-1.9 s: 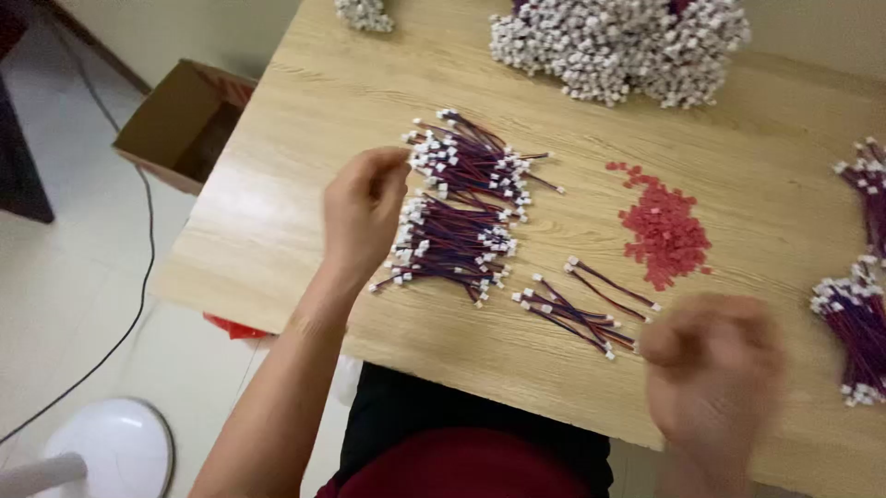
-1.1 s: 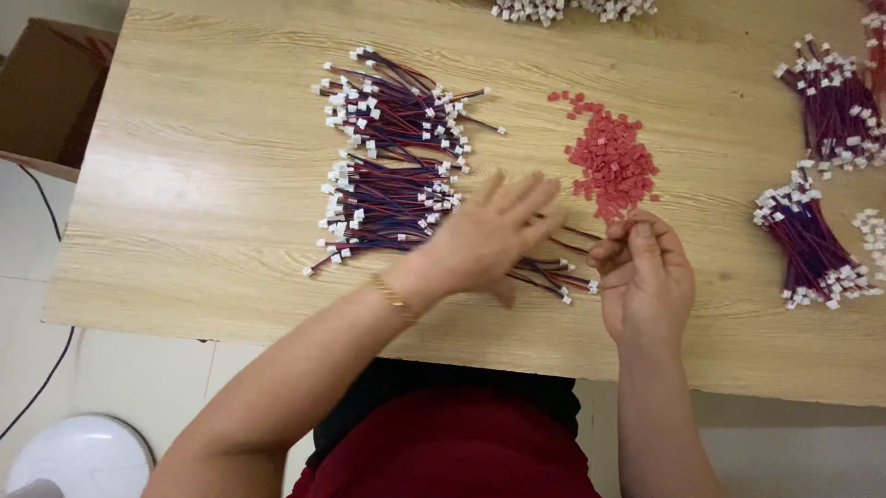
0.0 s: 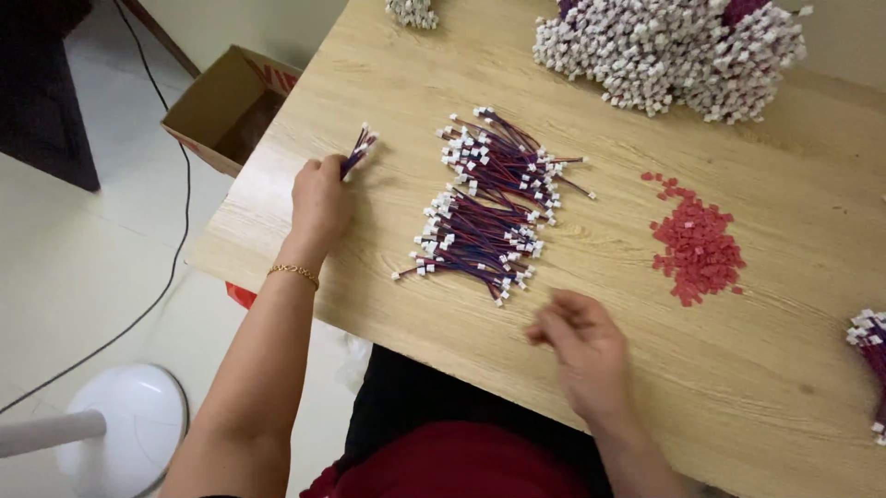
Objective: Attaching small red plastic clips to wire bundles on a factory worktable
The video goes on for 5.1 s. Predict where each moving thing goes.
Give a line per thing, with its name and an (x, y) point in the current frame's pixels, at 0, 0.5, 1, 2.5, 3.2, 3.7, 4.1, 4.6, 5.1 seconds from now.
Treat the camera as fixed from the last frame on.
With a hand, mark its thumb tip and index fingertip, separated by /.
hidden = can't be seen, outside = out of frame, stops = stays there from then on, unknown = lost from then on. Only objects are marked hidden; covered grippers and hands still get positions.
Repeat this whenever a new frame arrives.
red and blue wire with white connectors: hidden (490, 245) (512, 225) (565, 242) (577, 283) (536, 270) stops
red and blue wire with white connectors: hidden hidden hidden hidden (523, 231) (523, 231) (523, 231) (526, 228) (542, 232)
left hand: (332, 182)/(343, 163) (444, 246)/(444, 230) (486, 235)/(487, 221) (533, 241)/(529, 222) (524, 299)/(537, 281) (479, 271)/(465, 244) (482, 262)/(470, 237) (487, 232)/(486, 225) (517, 235)/(520, 224)
right hand: (545, 315)/(554, 298) (524, 239)/(527, 229) (555, 219)/(559, 206) (541, 244)/(544, 226) (537, 291)/(531, 285) (651, 222)/(661, 221) (654, 205)/(662, 214) (694, 201)/(689, 209) (567, 244)/(574, 230)

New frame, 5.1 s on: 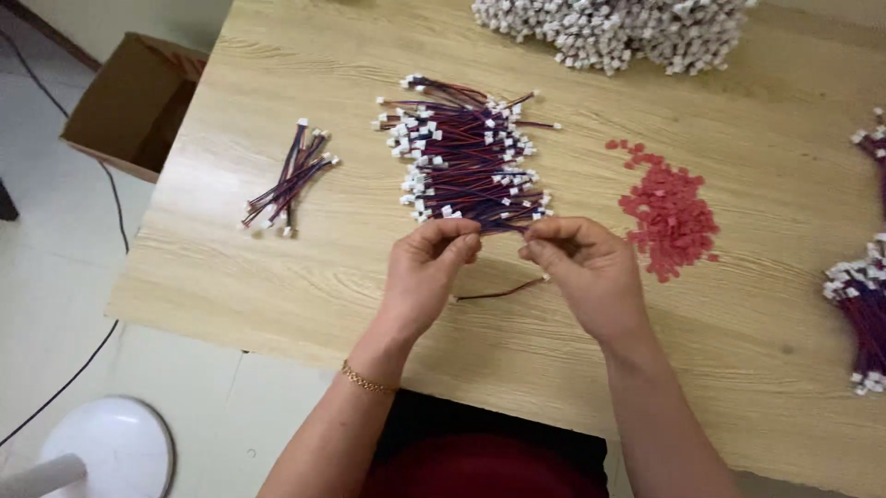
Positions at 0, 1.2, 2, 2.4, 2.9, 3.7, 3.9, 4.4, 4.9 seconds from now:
red and blue wire with white connectors: (501, 231) (513, 261) (519, 262) (522, 265) (521, 269) (493, 285) (494, 293) stops
red and blue wire with white connectors: hidden hidden hidden hidden hidden hidden (476, 226) (484, 218) (505, 253)
left hand: (474, 240)/(476, 228) (476, 257)/(470, 230) (480, 254)/(476, 229) (485, 257)/(478, 232) (481, 260)/(475, 235) (461, 249)/(452, 232) (445, 238)/(445, 229) (448, 239)/(449, 221) (462, 251)/(462, 232)
right hand: (530, 247)/(535, 230) (484, 261)/(486, 251) (498, 260)/(498, 247) (499, 259)/(495, 248) (497, 267)/(490, 254) (473, 295)/(469, 289) (582, 267)/(574, 259) (701, 255)/(712, 251) (556, 271)/(546, 259)

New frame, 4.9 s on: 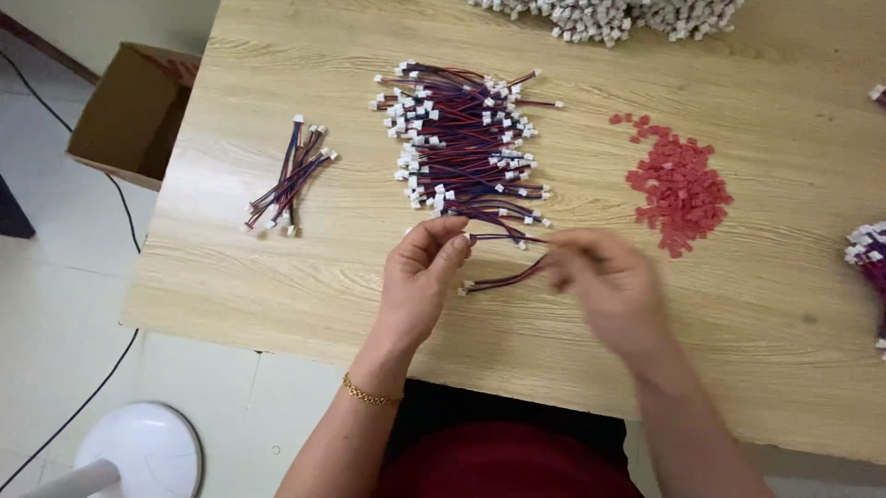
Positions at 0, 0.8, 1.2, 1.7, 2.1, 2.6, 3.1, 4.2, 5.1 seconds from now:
red and blue wire with white connectors: (509, 238) (501, 252) (508, 262) (512, 287) (497, 282) stops
red and blue wire with white connectors: hidden hidden hidden hidden hidden hidden (487, 204) (485, 245) (510, 267)
left hand: (465, 239)/(464, 220) (462, 257)/(454, 229) (467, 262)/(458, 233) (483, 293)/(487, 267) (456, 273)/(462, 266) (436, 214)/(434, 193) (430, 201)/(431, 197) (448, 245)/(455, 234) (467, 262)/(458, 234)
right hand: (562, 254)/(551, 242) (474, 263)/(476, 240) (479, 264)/(474, 257) (492, 292)/(493, 286) (657, 259)/(681, 253) (671, 248)/(684, 254) (687, 262)/(696, 254) (493, 265)/(493, 254) (476, 268)/(474, 253)

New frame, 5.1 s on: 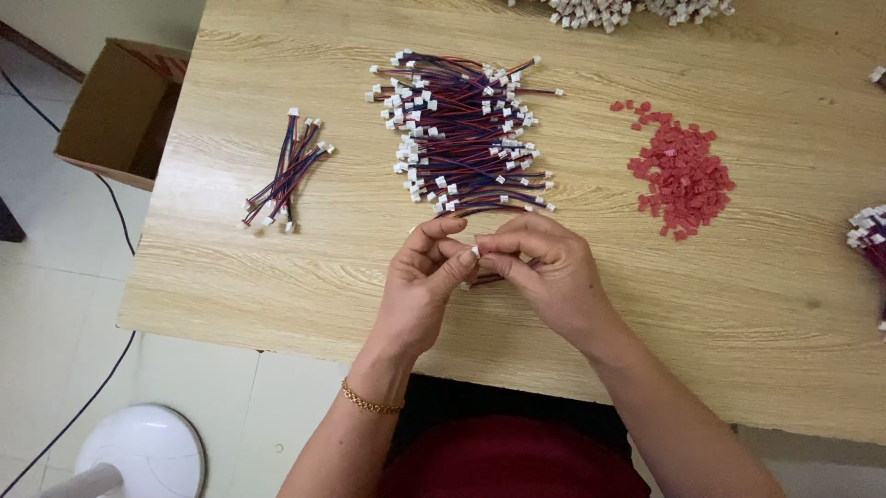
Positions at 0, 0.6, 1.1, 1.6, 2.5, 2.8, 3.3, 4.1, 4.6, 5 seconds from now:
red and blue wire with white connectors: (516, 255) (532, 276) (528, 270) (514, 267) (514, 267) hidden hidden hidden hidden hidden
red and blue wire with white connectors: (482, 209) (482, 209) (482, 209) (482, 209) (500, 211) (515, 245) (523, 248) (521, 259) (534, 276) (528, 268)
left hand: (471, 252)/(461, 223) (483, 293)/(478, 256) (472, 275)/(479, 269) (412, 226)/(415, 212) (456, 221)/(453, 208) (470, 241)/(468, 224) (475, 245)/(464, 219) (476, 253)/(464, 223) (491, 293)/(489, 253) (473, 263)/(471, 259)
right hand: (481, 257)/(478, 242) (489, 291)/(487, 282) (570, 252)/(572, 244) (667, 224)/(677, 233) (511, 243)/(508, 220) (487, 244)/(482, 234) (489, 254)/(491, 239) (494, 253)/(485, 242) (502, 285)/(506, 281) (623, 222)/(644, 213)

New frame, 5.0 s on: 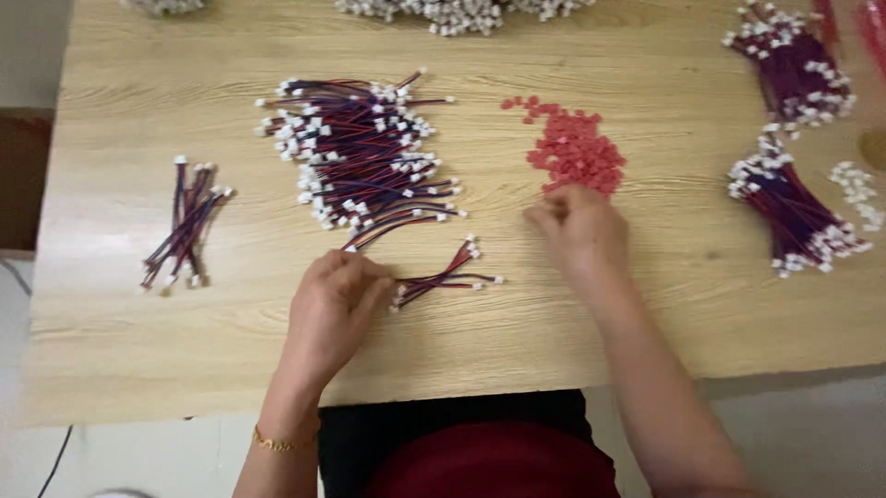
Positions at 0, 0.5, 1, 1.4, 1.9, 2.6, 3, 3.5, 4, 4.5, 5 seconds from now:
red and blue wire with white connectors: hidden (401, 209) (402, 213) (406, 232) (437, 252) (454, 262) (448, 260) (441, 262) (441, 262) hidden hidden
red and blue wire with white connectors: hidden (397, 231) (397, 231) (397, 231) (397, 231) (397, 231) (397, 231) (397, 231) (403, 248) (413, 242) (435, 254)
left hand: (389, 282)/(387, 279) (360, 233)/(346, 222) (365, 227)/(363, 221) (388, 245)/(381, 231) (396, 256)/(386, 238) (415, 284)/(404, 261) (407, 281)/(410, 272) (334, 269)/(318, 247) (352, 261)/(350, 258) (361, 247)/(351, 228) (383, 255)/(375, 234)
right hand: (530, 213)/(549, 201) (556, 187)/(559, 187) (484, 218)/(486, 210) (419, 250)/(415, 233) (400, 258)/(397, 247) (417, 282)/(413, 275) (521, 193)/(521, 188) (552, 178)/(555, 178) (452, 236)/(448, 223) (396, 263)/(391, 247) (395, 264)/(387, 248)

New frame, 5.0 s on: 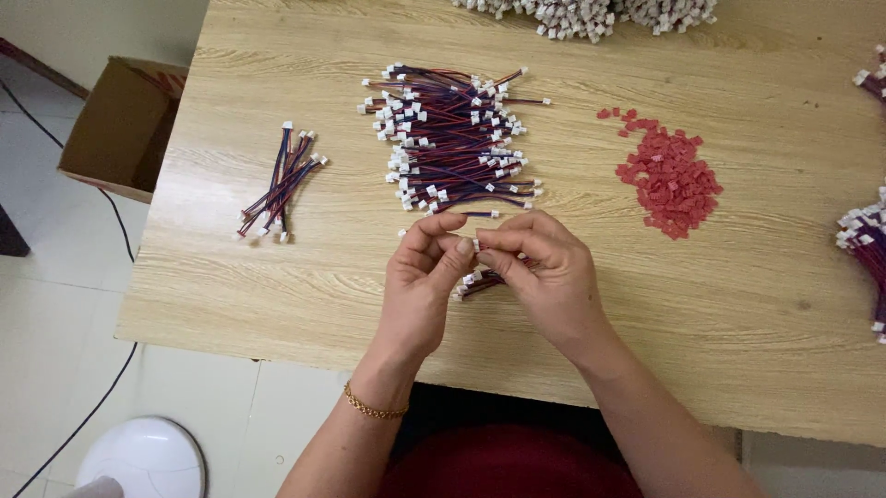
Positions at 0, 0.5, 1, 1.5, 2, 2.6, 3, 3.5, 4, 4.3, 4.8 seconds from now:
red and blue wire with white connectors: (515, 250) (510, 260) (532, 276) (503, 268) hidden hidden hidden hidden hidden hidden hidden
red and blue wire with white connectors: (464, 214) (464, 214) (464, 214) (464, 214) (479, 208) (483, 232) (487, 233) (515, 248) (517, 258) (513, 262) (508, 243)
left hand: (467, 242)/(461, 221) (464, 254)/(458, 228) (485, 280)/(488, 257) (411, 241)/(400, 224) (436, 238)/(428, 224) (449, 234)/(453, 222) (456, 236)/(447, 212) (467, 240)/(459, 215) (470, 238)/(463, 214) (461, 238)/(468, 224) (469, 238)/(468, 221)
right hand: (479, 252)/(476, 236) (485, 264)/(472, 249) (498, 278)/(497, 272) (646, 219)/(653, 222) (595, 223)/(602, 220) (482, 244)/(483, 231) (479, 236)/(475, 224) (478, 246)/(475, 230) (486, 245)/(480, 228) (523, 228)/(521, 214) (510, 272)/(510, 246)

